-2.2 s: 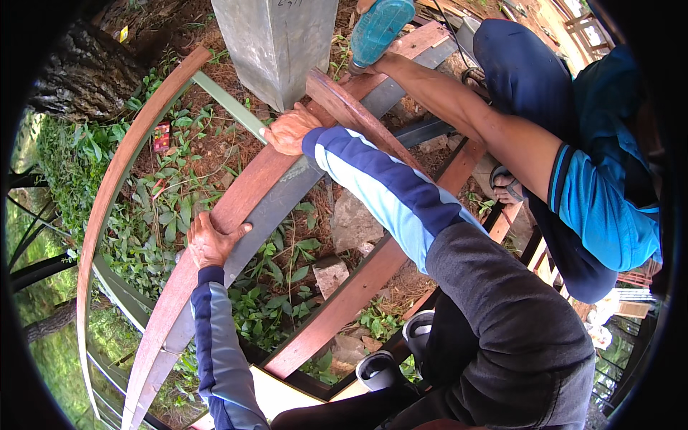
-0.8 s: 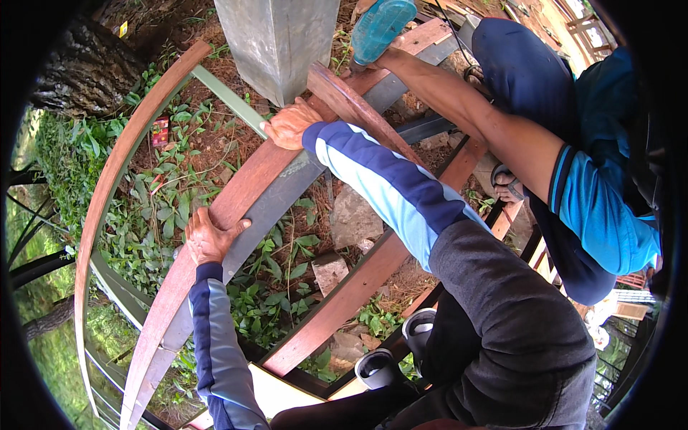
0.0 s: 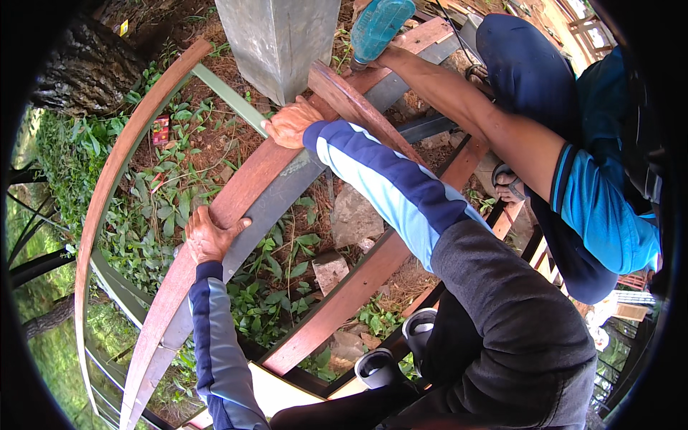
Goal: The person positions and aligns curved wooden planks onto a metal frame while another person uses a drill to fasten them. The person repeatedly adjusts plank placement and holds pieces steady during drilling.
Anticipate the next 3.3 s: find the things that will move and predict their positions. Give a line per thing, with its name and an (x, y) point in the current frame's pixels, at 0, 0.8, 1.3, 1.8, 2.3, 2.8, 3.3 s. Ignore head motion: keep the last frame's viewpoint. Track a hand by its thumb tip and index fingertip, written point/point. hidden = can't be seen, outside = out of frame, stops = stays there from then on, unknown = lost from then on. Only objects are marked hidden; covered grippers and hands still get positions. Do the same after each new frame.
right hand: (265, 126)/(285, 135) (265, 125)/(287, 134) (265, 124)/(286, 133) (269, 121)/(278, 119) (284, 100)/(285, 117) (274, 127)/(278, 117) (345, 274)/(332, 252)

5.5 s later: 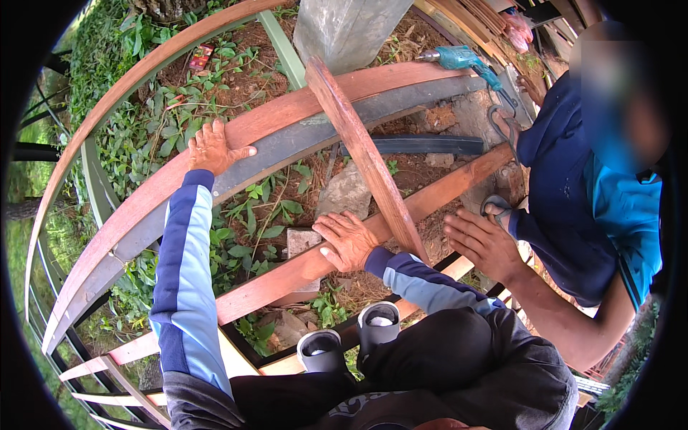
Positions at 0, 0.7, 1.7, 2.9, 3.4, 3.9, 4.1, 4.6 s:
right hand: (325, 251)/(318, 225) (322, 250)/(317, 225) (400, 103)/(408, 86) (440, 93)/(458, 80) (443, 91)/(453, 72) (413, 161)/(413, 144) (406, 178)/(405, 168) (396, 177)/(397, 176)

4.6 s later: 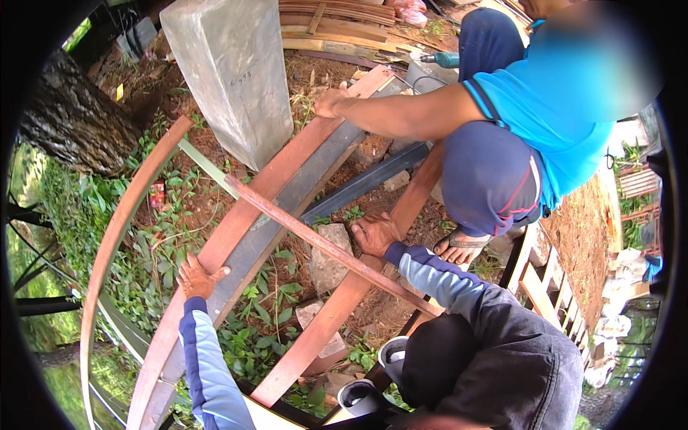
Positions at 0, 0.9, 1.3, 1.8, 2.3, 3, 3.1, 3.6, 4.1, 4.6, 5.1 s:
long reddish wooden plank: (224, 241) (215, 262) (216, 262) (225, 251) (221, 255) (215, 256) (213, 263) (218, 255) (218, 256) (216, 259) (214, 264)
left hand: (230, 273)/(186, 253) (205, 307)/(179, 281) (205, 307)/(180, 284) (210, 305)/(183, 280) (207, 305)/(182, 282) (206, 303)/(193, 292) (207, 302)/(187, 287) (213, 293)/(187, 279) (214, 293)/(177, 275) (208, 302)/(182, 280) (206, 302)/(181, 281)
right hand: (355, 228)/(358, 224) (354, 228)/(361, 230) (355, 228)/(361, 230) (355, 226)/(361, 231) (355, 227)/(362, 230) (357, 230)/(365, 234) (359, 226)/(366, 230) (366, 215)/(370, 219) (366, 218)/(372, 224) (360, 223)/(368, 227) (360, 224)/(369, 230)

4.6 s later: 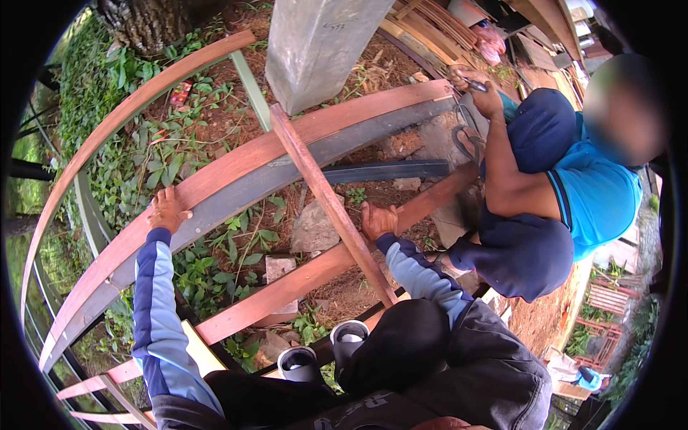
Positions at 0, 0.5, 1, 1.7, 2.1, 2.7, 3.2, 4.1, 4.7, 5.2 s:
long reddish wooden plank: (210, 178) (206, 182) (212, 176) (212, 174) (188, 192) stops
left hand: (187, 217)/(170, 186) (185, 217)/(169, 186) (203, 205)/(181, 178) (202, 203)/(180, 177) (213, 285)/(185, 274) (249, 371)/(206, 370) (246, 375)/(207, 368) (226, 388)/(197, 391) (219, 389)/(192, 390) (227, 383)/(194, 388)
right hand: (364, 205)/(368, 211) (363, 206)/(368, 214) (403, 182)/(405, 189) (406, 178)/(408, 182) (388, 186)/(391, 188) (383, 163)/(385, 162) (379, 161)/(381, 158) (374, 198)/(374, 189) (375, 204)/(376, 207) (387, 194)/(392, 191)

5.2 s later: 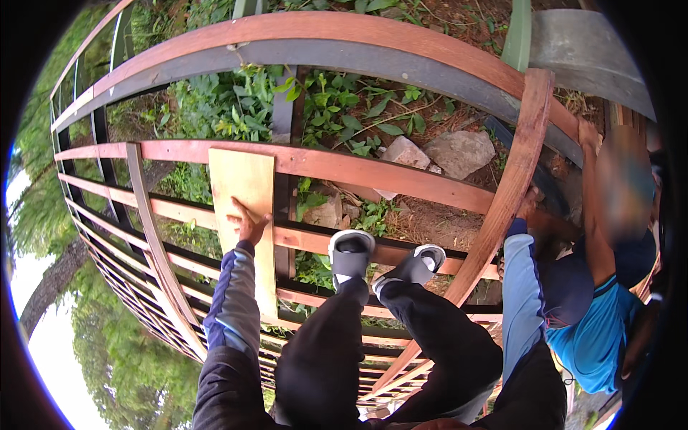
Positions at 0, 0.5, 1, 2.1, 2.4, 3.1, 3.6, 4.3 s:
short brown wooden plank: (510, 191) (504, 203) (503, 215) stops
right hand: (529, 188)/(529, 188) (503, 220)/(522, 213) (489, 239)/(499, 238) (477, 239)/(490, 235) (478, 237)/(493, 234) (477, 236)/(498, 231) stops

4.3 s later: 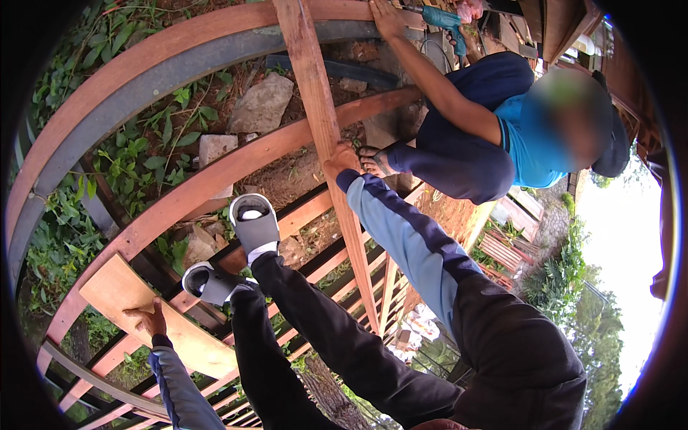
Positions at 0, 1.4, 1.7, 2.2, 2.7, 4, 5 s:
short brown wooden plank: (325, 127) (246, 75) stops
left hand: (156, 295)/(125, 313) (250, 342)/(239, 339) (216, 349)/(208, 337) outside/(244, 419) (267, 429)/(267, 416) unknown
right hand: (325, 163)/(345, 140) (337, 174)/(338, 161) (384, 228)/(375, 193) unknown

